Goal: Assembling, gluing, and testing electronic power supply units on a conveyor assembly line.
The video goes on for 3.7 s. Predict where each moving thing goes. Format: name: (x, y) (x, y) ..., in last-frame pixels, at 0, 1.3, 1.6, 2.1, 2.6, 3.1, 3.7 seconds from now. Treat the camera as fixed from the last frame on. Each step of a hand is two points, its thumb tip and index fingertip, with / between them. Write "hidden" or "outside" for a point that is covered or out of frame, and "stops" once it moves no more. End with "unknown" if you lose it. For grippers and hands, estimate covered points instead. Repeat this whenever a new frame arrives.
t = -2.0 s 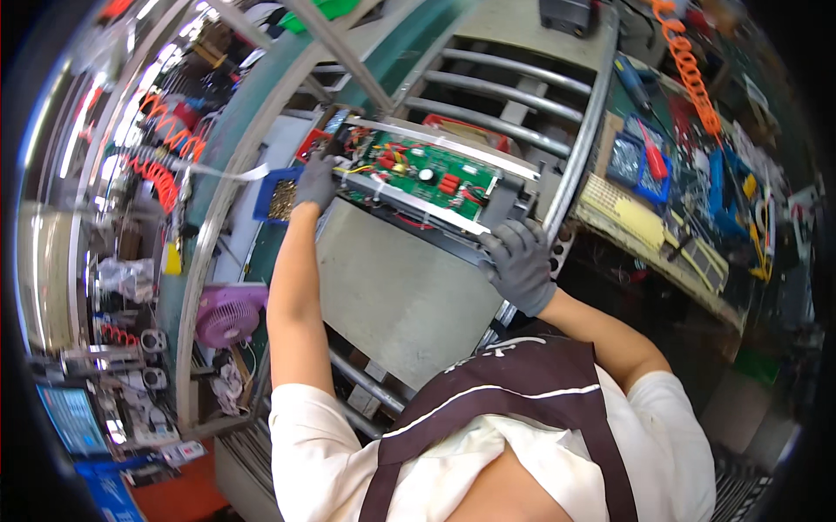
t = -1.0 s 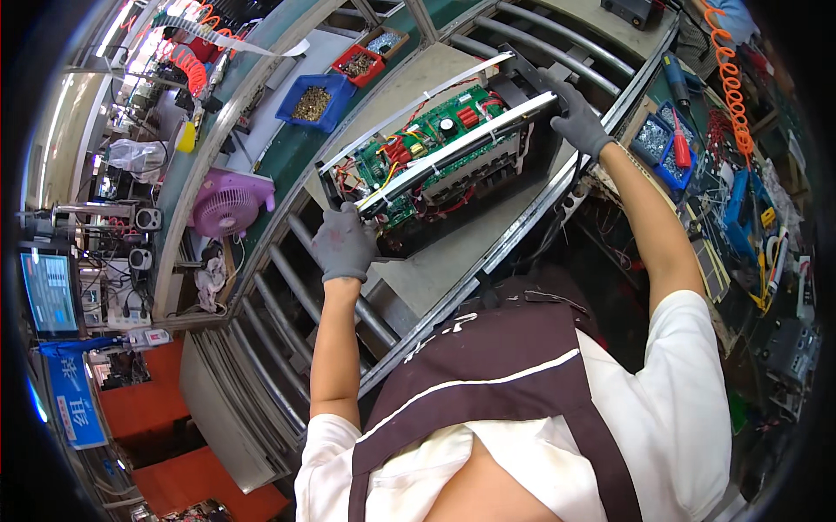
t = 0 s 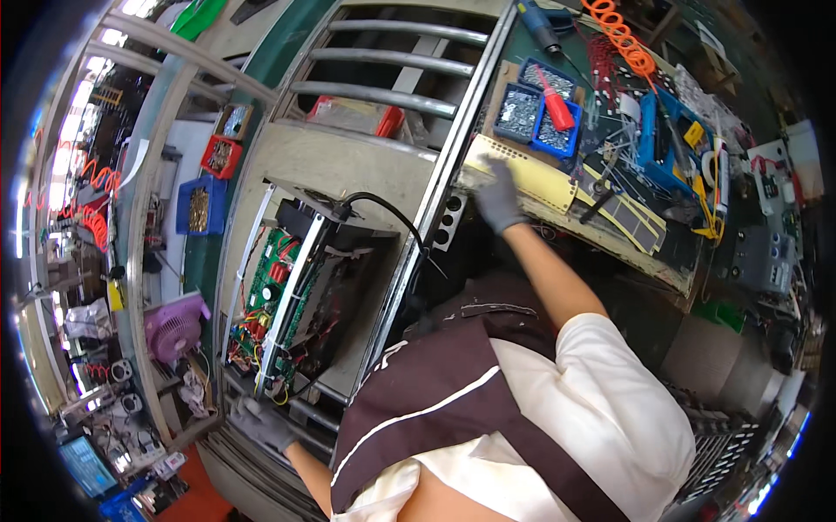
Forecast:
open power supply unit with green circuit board: (303, 290) (309, 303) (326, 338) (321, 355) (309, 353) (279, 323) (271, 321)
red glue bottle: (556, 107) (608, 109) (534, 198) (410, 303) (335, 259) (219, 175) (251, 184)
left hand: (251, 396)/(245, 391) (246, 375)/(246, 375) (267, 384)/(266, 385) (288, 388)/(272, 393) (300, 384)/(285, 393) (236, 355)/(228, 356) (265, 357)/(256, 363)
right hand: (476, 171)/(487, 157) (621, 115)/(613, 104) (559, 178)/(529, 161) (432, 256)/(400, 271) (367, 217)/(331, 219) (236, 147)/(221, 175) (261, 153)/(252, 180)

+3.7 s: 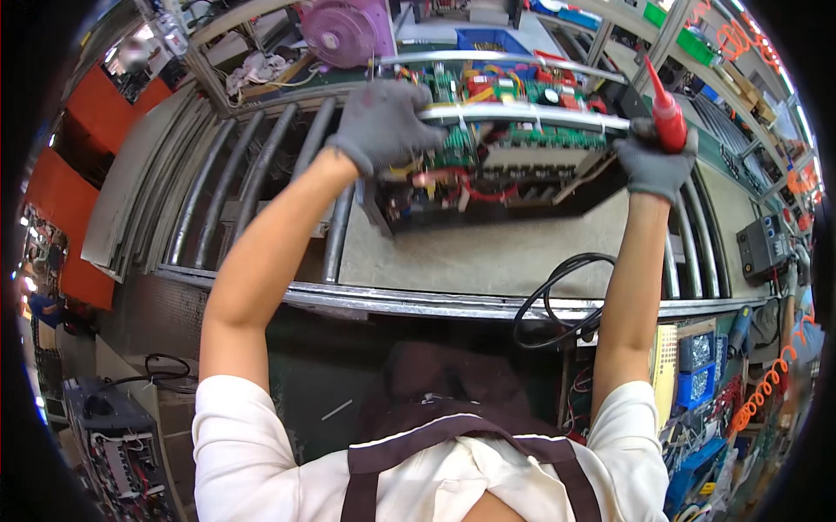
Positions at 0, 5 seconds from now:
open power supply unit with green circuit board: (496, 141) (484, 207)
red glue bottle: (667, 117) (437, 262)
left hand: (439, 133)/(415, 119) (435, 80)/(402, 85)
right hand: (693, 130)/(664, 118) (456, 268)/(433, 253)

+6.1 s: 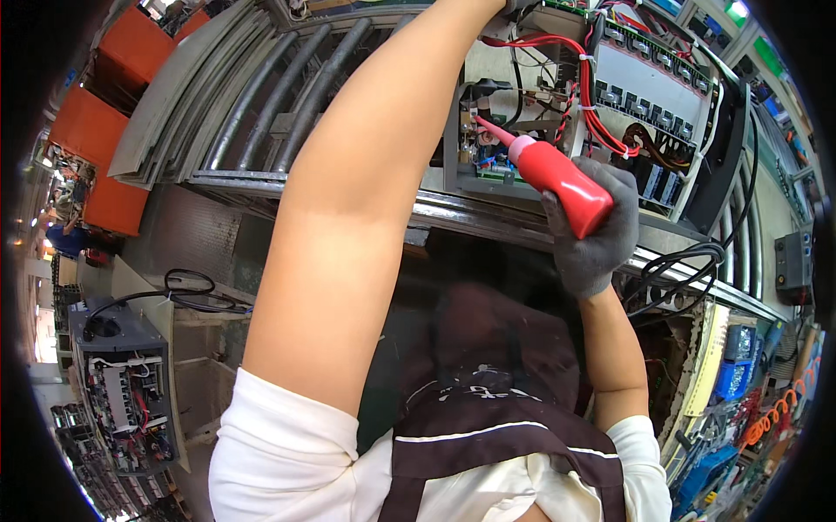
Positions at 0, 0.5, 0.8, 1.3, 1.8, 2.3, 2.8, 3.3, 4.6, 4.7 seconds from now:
red glue bottle: (559, 183) (579, 180) (568, 196) (589, 181) (581, 148) (659, 212) (612, 217) (606, 227) (628, 222) (655, 231)
right hand: (544, 191)/(585, 165) (562, 186)/(603, 169) (554, 202)/(592, 183) (575, 184)/(609, 171) (574, 142)/(598, 136) (680, 207)/(675, 200) (601, 217)/(635, 208) (602, 226)/(639, 215) (636, 221)/(648, 219) (669, 231)/(672, 230)

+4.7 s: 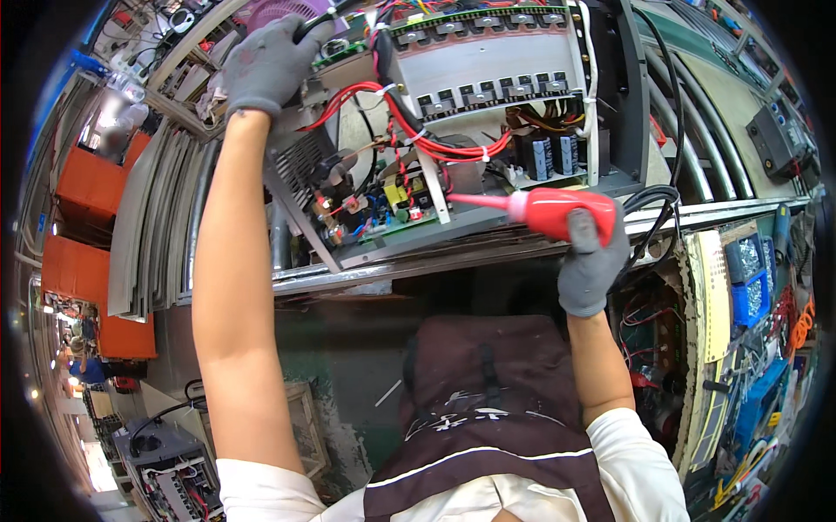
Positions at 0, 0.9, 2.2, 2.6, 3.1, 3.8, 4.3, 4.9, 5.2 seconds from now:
open power supply unit with green circuit board: (460, 111) (452, 114) (459, 119) (474, 154) (438, 230) (399, 256) (378, 262) (376, 256) (406, 239)
red glue bottle: (559, 213) (584, 163) (621, 219) (622, 239) (563, 281) (530, 282) (545, 275) (548, 299) (479, 312)
left hand: (328, 28)/(300, 28) (304, 39)/(281, 37) (309, 48)/(285, 42) (317, 95)/(293, 67) (358, 155)/(301, 127) (349, 177)/(295, 155) (268, 155)/(285, 169) (270, 149)/(285, 165) (302, 117)/(303, 156)
right hand: (572, 206)/(582, 200) (561, 158)/(592, 141) (656, 209)/(640, 195) (650, 231)/(632, 218) (586, 279)/(578, 266) (559, 273)/(537, 263) (579, 281)/(553, 251) (567, 321)/(576, 283) (479, 318)/(494, 314)

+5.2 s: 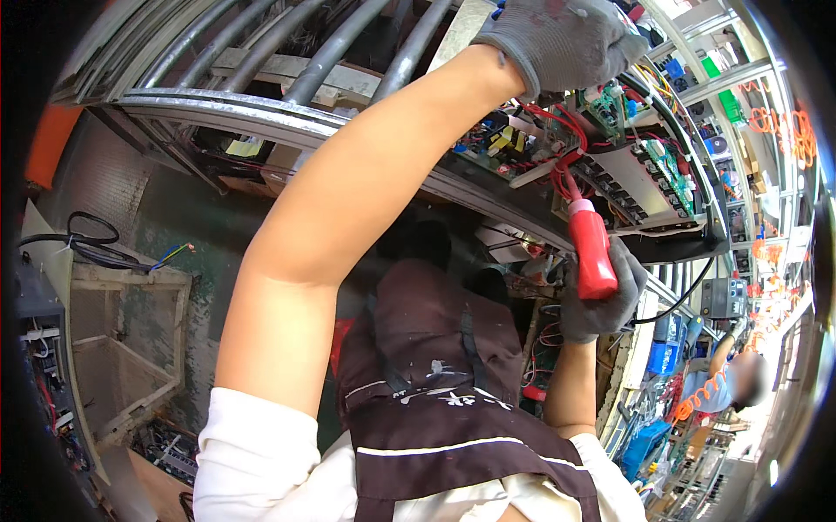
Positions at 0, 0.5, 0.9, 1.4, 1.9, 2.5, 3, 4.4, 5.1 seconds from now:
open power supply unit with green circuit board: (601, 157) (595, 156) (601, 159) (620, 150) (645, 142) (644, 144) (647, 145) (663, 117) (653, 110)
red glue bottle: (590, 245) (587, 229) (559, 231) (609, 270) (613, 209) (609, 218) (635, 244) (724, 230) (738, 156)
left hand: (627, 37)/(590, 42) (614, 31)/(606, 27) (640, 38)/(600, 45) (595, 45)/(613, 30) (615, 44)/(604, 43) (606, 43)/(604, 39) (610, 30)/(600, 34) (579, 79)/(581, 68) (611, 77)/(584, 67)
right hand: (573, 253)/(619, 249) (572, 236)/(613, 229) (551, 249)/(570, 226) (583, 282)/(639, 277) (590, 236)/(643, 213) (584, 248)/(640, 214) (612, 257)/(675, 246) (739, 239)/(723, 221) (732, 149)/(742, 148)

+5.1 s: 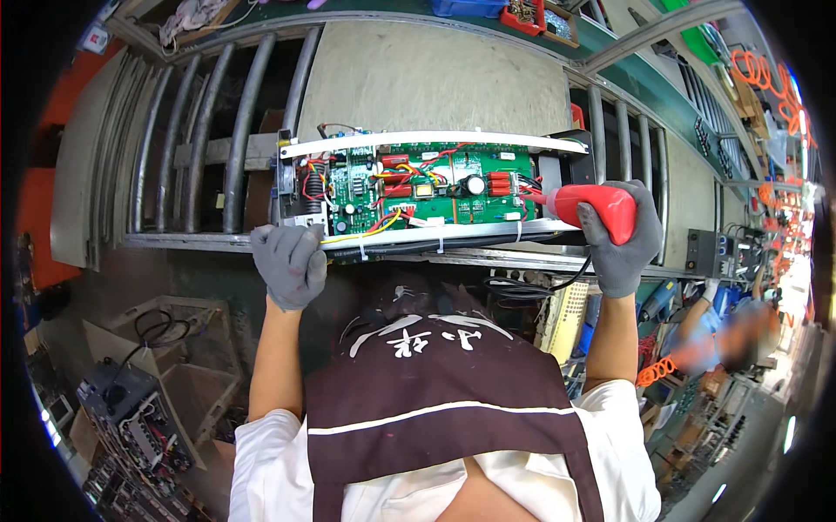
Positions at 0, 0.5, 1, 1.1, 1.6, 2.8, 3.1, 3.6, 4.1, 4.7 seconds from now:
open power supply unit with green circuit board: (434, 191) (417, 193) (407, 192) (405, 191) (398, 193) (387, 195) stops
red glue bottle: (590, 207) (566, 188) (565, 167) (558, 158) (590, 147) (523, 123) (525, 130) (577, 158) (461, 154) (491, 157)
left hand: (323, 247)/(318, 227) (328, 249)/(323, 227) (333, 251)/(325, 226) (333, 251)/(325, 226) (338, 252)/(330, 224) (337, 256)/(330, 229) (336, 257)/(330, 231) (395, 264)/(377, 220) (401, 276)/(391, 237) (402, 272)/(392, 233)
right hand: (577, 200)/(611, 187) (548, 184)/(580, 164) (545, 161)/(577, 146) (539, 154)/(568, 138) (581, 131)/(608, 118) (518, 98)/(532, 92) (528, 110)/(538, 101) (606, 134)/(592, 115) (456, 154)/(477, 124) (487, 151)/(509, 124)

